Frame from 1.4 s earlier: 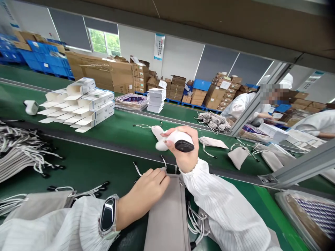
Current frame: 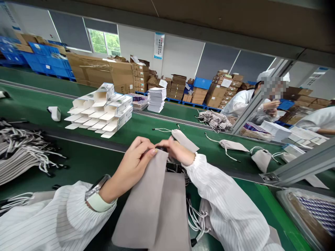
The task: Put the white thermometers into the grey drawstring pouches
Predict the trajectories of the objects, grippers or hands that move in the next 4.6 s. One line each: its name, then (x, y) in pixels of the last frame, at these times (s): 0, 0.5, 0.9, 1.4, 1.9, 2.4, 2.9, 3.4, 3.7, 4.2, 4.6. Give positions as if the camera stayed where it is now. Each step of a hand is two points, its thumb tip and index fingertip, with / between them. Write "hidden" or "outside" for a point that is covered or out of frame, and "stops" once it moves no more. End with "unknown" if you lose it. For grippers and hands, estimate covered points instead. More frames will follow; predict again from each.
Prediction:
grey drawstring pouch: (142, 202) (160, 191) (168, 156) (179, 144) (184, 145) (229, 165) stops
bunch of grey pouches: hidden hidden hidden hidden hidden hidden hidden outside outside (101, 219) (93, 241)
left hand: (156, 151)/(158, 155) (161, 160)/(153, 179) (160, 158)/(165, 164) (128, 157)/(130, 160) outside (43, 177)/(54, 171) (121, 246)/(129, 229) outside outside (126, 229)/(133, 197) (75, 215)/(86, 186)
right hand: (169, 136)/(161, 149) (181, 131)/(182, 140) (168, 143)/(171, 131) (185, 142)/(190, 138) (190, 142)/(194, 139) (145, 161)/(140, 164) (152, 168)/(154, 160) (134, 211)/(141, 205) (136, 212)/(143, 208) (145, 226)/(149, 218) (165, 199)/(150, 183)

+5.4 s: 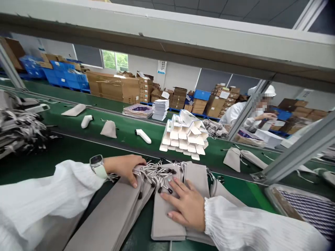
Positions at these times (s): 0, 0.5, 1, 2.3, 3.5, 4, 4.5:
bunch of grey pouches: (116, 213) (109, 203) hidden (175, 201) stops
white thermometer: (143, 136) (143, 136) (143, 136) (172, 129) hidden hidden hidden
grey drawstring pouch: hidden hidden hidden (175, 184) (170, 166) (182, 148) (209, 148)
left hand: (139, 181)/(149, 165) (123, 167)/(126, 157) unknown
right hand: (167, 217)/(160, 198) (167, 212)/(158, 192) (179, 185)/(173, 186) (171, 142)/(173, 126) (177, 136)/(174, 137) (161, 163)/(156, 152) unknown

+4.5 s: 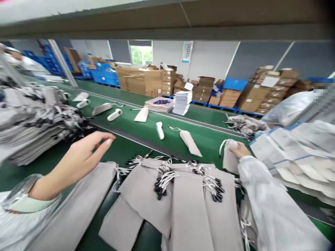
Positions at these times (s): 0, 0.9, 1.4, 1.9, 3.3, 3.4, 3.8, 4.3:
grey drawstring pouch: (286, 197) outside stops
flat stack of grey pouches: (79, 209) hidden hidden (170, 205) (189, 227) stops
white thermometer: (160, 130) (160, 130) (160, 130) (160, 130) (234, 156) (233, 156) (234, 160) (230, 164)
grey drawstring pouch: hidden hidden hidden hidden (187, 209) (188, 211) (189, 221) (189, 225)

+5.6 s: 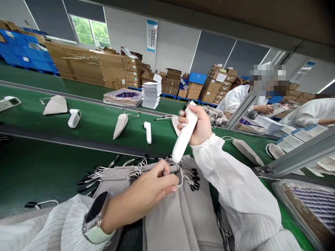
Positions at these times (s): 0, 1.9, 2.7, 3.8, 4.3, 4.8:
grey drawstring pouch: (166, 213) hidden (253, 147) stops
white thermometer: (148, 132) (148, 132) (191, 139) (182, 133) hidden hidden
grey drawstring pouch: hidden hidden (174, 209) (170, 212) (149, 219) (176, 210)
left hand: (173, 184)/(171, 192) (169, 215)/(178, 229) (162, 180)/(168, 175) (164, 176)/(160, 185) (154, 155)/(155, 160) (153, 151)/(158, 162)

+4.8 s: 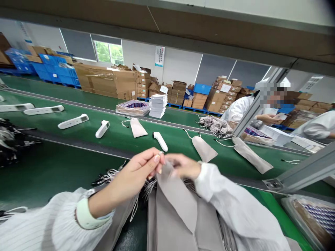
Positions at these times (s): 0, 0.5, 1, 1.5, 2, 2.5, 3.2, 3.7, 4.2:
grey drawstring pouch: (177, 194) (207, 172) (222, 160) stops
white thermometer: (161, 141) (161, 141) (161, 142) (126, 160) (151, 157) hidden hidden hidden hidden
grey drawstring pouch: hidden (172, 213) (172, 213) (172, 220) (172, 223) (174, 210) (166, 207) (195, 158) (200, 152)
left hand: (160, 155)/(163, 166) (167, 186)/(173, 183) (161, 185)/(168, 184) (165, 188)/(165, 191) (170, 190)/(169, 193) (169, 174)/(167, 184) (164, 167)/(156, 177) (164, 166)/(165, 170) (165, 185)/(167, 192)

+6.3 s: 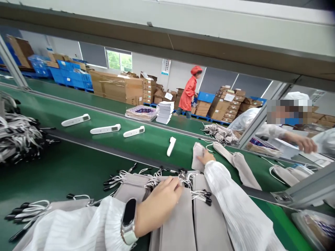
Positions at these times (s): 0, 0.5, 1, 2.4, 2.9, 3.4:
grey drawstring pouch: (198, 157) (214, 155) stops
white thermometer: (171, 146) (177, 141) (201, 152) (207, 148) (210, 153) hidden
grey drawstring pouch: (177, 222) (177, 222) (181, 222) (182, 220) (175, 208) (165, 204)
left hand: (175, 198)/(183, 195) (174, 194)/(182, 193) (176, 193)/(180, 198) (181, 189)/(178, 197) (178, 170)/(176, 177) (173, 166)/(166, 173)
right hand: (199, 156)/(204, 152) (172, 145)/(176, 139) (191, 146)/(194, 132) (199, 145)/(207, 137) (194, 150)/(194, 147) (196, 146)/(191, 157)

